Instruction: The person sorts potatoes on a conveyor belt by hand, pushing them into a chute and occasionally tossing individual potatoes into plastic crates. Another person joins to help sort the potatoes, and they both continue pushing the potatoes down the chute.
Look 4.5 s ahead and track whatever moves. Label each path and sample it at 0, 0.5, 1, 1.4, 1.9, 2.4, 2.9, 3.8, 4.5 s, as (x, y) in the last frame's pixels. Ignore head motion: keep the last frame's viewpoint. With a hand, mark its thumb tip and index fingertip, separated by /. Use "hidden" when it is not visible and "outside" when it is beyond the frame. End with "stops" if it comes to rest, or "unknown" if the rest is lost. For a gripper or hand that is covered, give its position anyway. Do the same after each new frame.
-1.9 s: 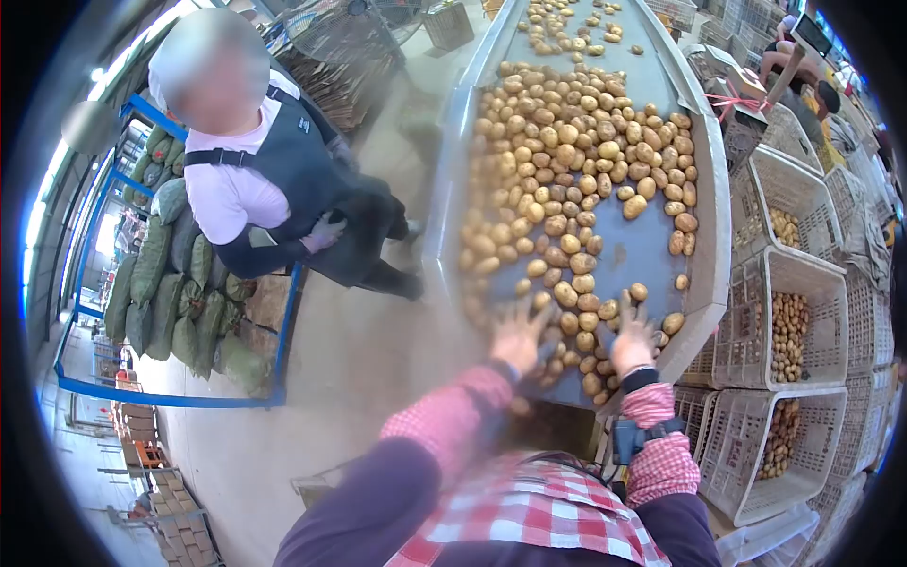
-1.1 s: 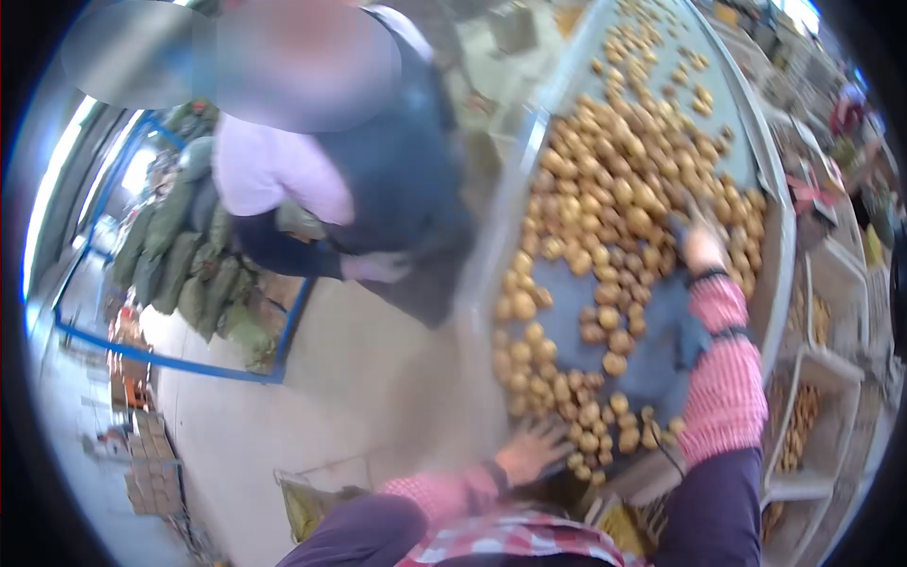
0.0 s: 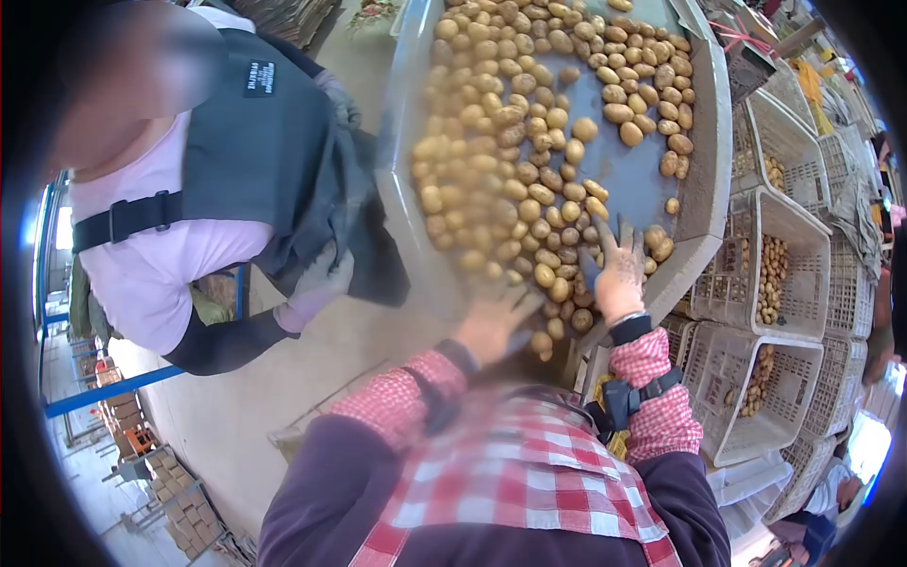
loose pile of potatoes: (531, 184) (549, 189) (556, 208) (536, 222) (538, 176) (542, 250) (541, 230) (563, 221) (540, 211)
left hand: (524, 323)/(533, 281) (513, 235)/(502, 195) (522, 326)/(534, 297) (524, 336)/(539, 320) (525, 328)/(534, 310) (517, 327)/(537, 305) (526, 328)/(538, 303) (514, 263)/(508, 219) (518, 283)/(513, 250)
right hand: (583, 260)/(589, 221) (579, 276)/(586, 235) (581, 291)/(578, 264) (568, 217)/(567, 200) (525, 207)/(515, 186) (665, 334)/(657, 296) (741, 497)/(752, 500) (635, 260)/(652, 221) (583, 295)/(583, 258)

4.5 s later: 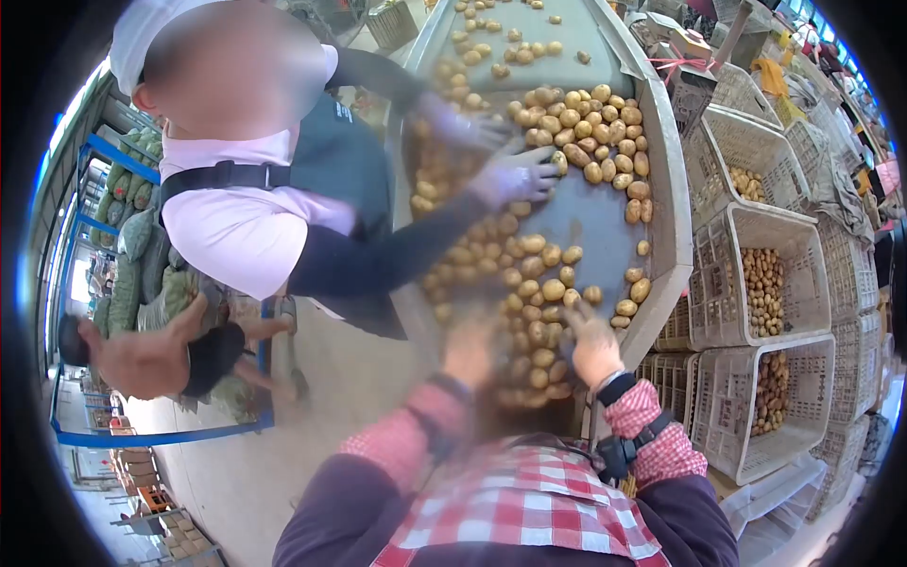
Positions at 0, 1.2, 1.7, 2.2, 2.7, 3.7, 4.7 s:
loose pile of potatoes: (517, 276) (519, 266) (514, 257) (480, 208) (504, 268) (528, 289) (540, 297)
pair of long potatoes: hidden hidden hidden hidden hidden (595, 341) (754, 521)
left hand: (506, 341)/(498, 314) (519, 383)/(523, 368) (521, 389)/(523, 377) (517, 386)/(525, 375) (516, 390)/(514, 391) stops
right hand: (566, 345)/(562, 312) (624, 219)/(629, 192) (575, 237)/(569, 205) (521, 240)/(511, 224) (512, 293)/(502, 268) (589, 314)/(584, 282) (764, 532)/(768, 525)

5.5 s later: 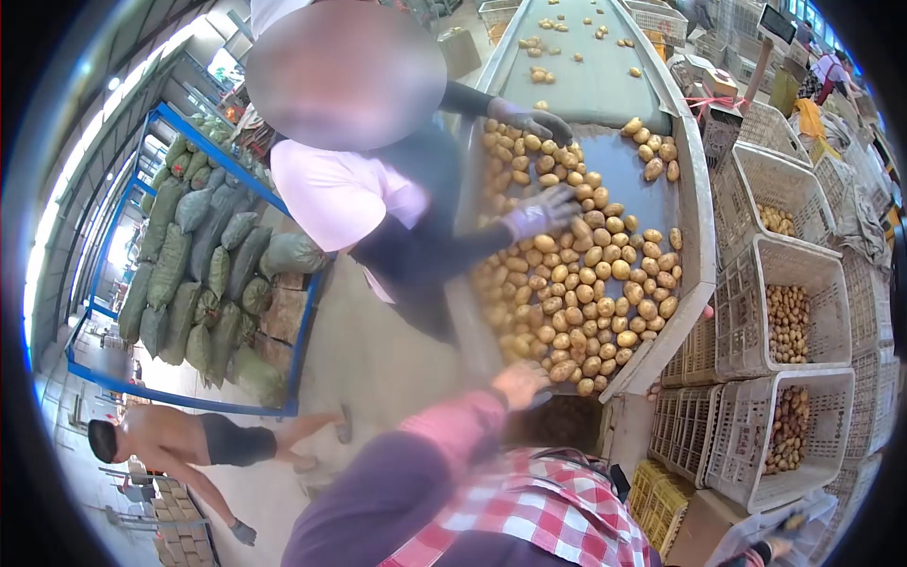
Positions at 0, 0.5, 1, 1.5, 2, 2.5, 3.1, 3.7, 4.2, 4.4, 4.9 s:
loose pile of potatoes: (574, 276) (574, 276) (579, 269) (570, 254) (561, 249) (550, 239) (549, 253) (574, 288) (574, 288) (574, 288) (580, 278)
pair of long potatoes: (794, 522) (761, 553) stops
smooth yellow potato: hidden hidden hidden hidden hidden hidden hidden (665, 374) (736, 465) (701, 447) hidden
left hand: (547, 394)/(546, 385) (546, 386)/(546, 378) (533, 333)/(532, 300) (546, 374)/(555, 349) (542, 381)/(545, 379) (545, 382)/(544, 381) (541, 388)/(540, 383) (544, 382)/(543, 378) (547, 384)/(548, 381) (543, 385)/(544, 378) (527, 337)/(524, 307)
right hand: (785, 487)/(788, 478) (691, 337)/(698, 312) (575, 378)/(582, 339) (593, 269)/(588, 260) (574, 246)/(575, 237) (596, 239)/(592, 227) (586, 241)/(585, 238) (690, 345)/(675, 322) (757, 442)/(750, 435) (730, 441)/(727, 429) (604, 324)/(610, 294)

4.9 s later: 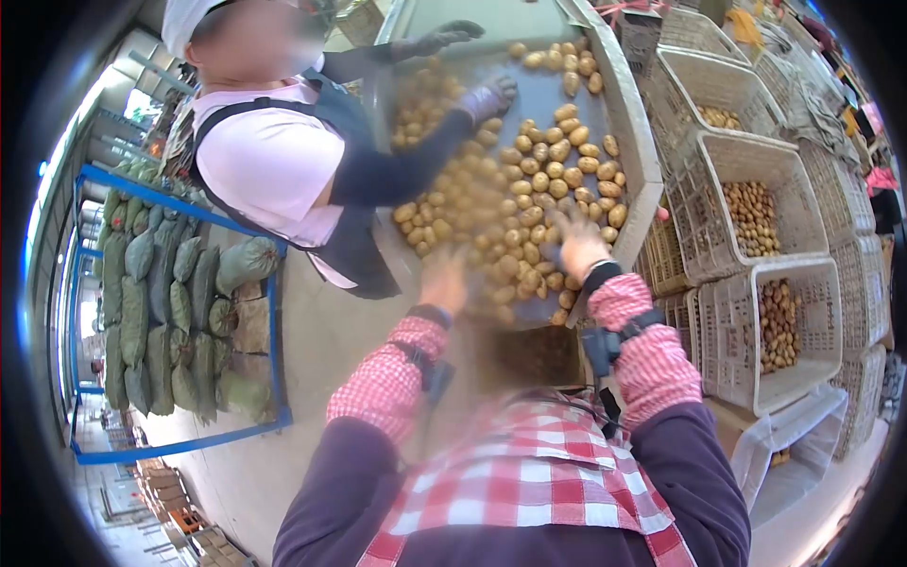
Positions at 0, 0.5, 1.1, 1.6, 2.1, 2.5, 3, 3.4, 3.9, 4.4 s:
loose pile of potatoes: (517, 206) (522, 209) (512, 212) (509, 211) (507, 213) (505, 209) (495, 217) (483, 228) (491, 213) (476, 227)
small oblong potato: hidden hidden hidden (544, 165) (544, 165) (544, 165) (544, 165) (524, 156) (528, 185) (531, 218)
left hand: (475, 277)/(465, 247) (510, 312)/(503, 270) (509, 285)/(495, 248) (509, 309)/(508, 276) (507, 333)/(519, 308) (504, 317)/(507, 285) (506, 335)/(515, 318) stops
right hand: (551, 246)/(550, 214) (549, 252)/(550, 221) (550, 260)/(553, 233) (538, 284)/(522, 248) (530, 283)/(520, 246) (531, 280)/(520, 246) (535, 217)/(526, 195) (516, 175)/(508, 162) (436, 248)/(426, 243) (515, 228)/(512, 214)

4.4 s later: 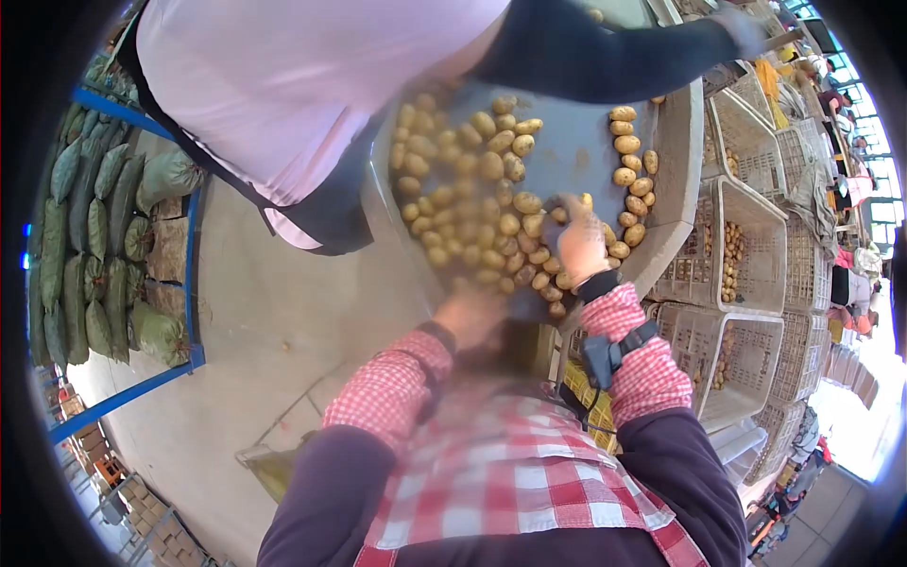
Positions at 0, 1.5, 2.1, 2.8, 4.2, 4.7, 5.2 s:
loose pile of potatoes: (489, 206) (565, 232) (565, 232) (529, 238) (515, 219) (485, 184) (526, 217)
small oblong potato: (560, 215) (729, 294) hidden hidden hidden hidden hidden
small yellow potato: (585, 203) (728, 311) hidden hidden hidden hidden hidden
left hand: (489, 325)/(499, 312) (503, 328)/(511, 315) (495, 329)/(503, 315) (494, 310)/(497, 270) (491, 319)/(501, 293) (466, 304)/(475, 287) (493, 311)/(499, 296)
right hand: (541, 224)/(539, 204) (741, 303)/(735, 293) (731, 253)/(736, 238) (540, 314)/(528, 283) (514, 285)/(501, 260) (441, 218)/(419, 190) (495, 252)/(488, 214)

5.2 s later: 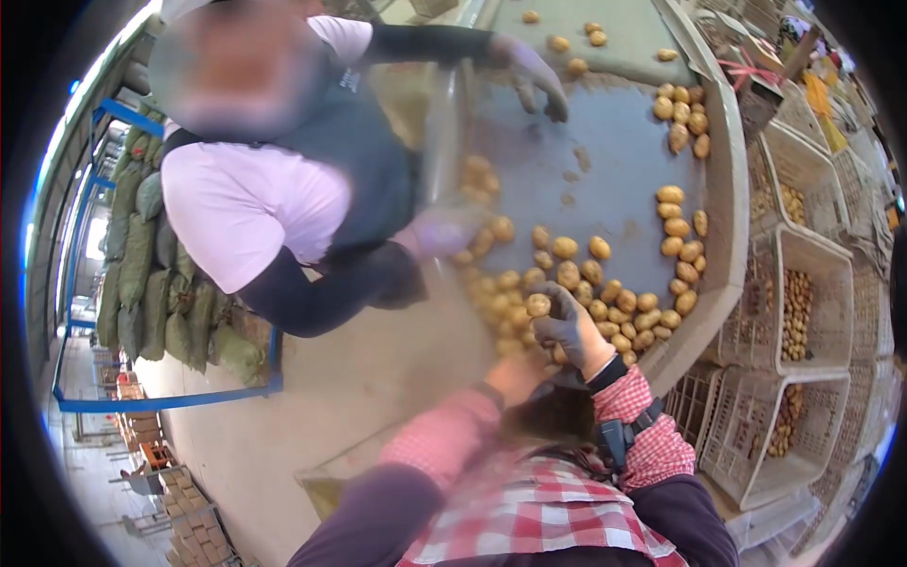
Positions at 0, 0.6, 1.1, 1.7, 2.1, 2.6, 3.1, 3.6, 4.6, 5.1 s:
loose pile of potatoes: (574, 291) (591, 320) (573, 309) (577, 305) (565, 301) (587, 314) (587, 321) (571, 302) (577, 277) (584, 309)
left hand: (544, 377)/(552, 363) (539, 336)/(541, 264) (546, 336)/(536, 263) (568, 345)/(565, 267) (550, 403)/(565, 383) (548, 408)/(567, 385) (548, 408)/(565, 388) (551, 399)/(567, 385) (554, 391)/(561, 379) (548, 396)/(557, 382)
right hand: (539, 325)/(535, 290) (629, 346)/(639, 287) (612, 343)/(634, 280) (577, 348)/(605, 283) (647, 337)/(621, 316) (632, 427)/(624, 401) (723, 353)/(724, 329) (659, 286)/(655, 260) (669, 88)/(669, 75) (659, 273)/(669, 237)

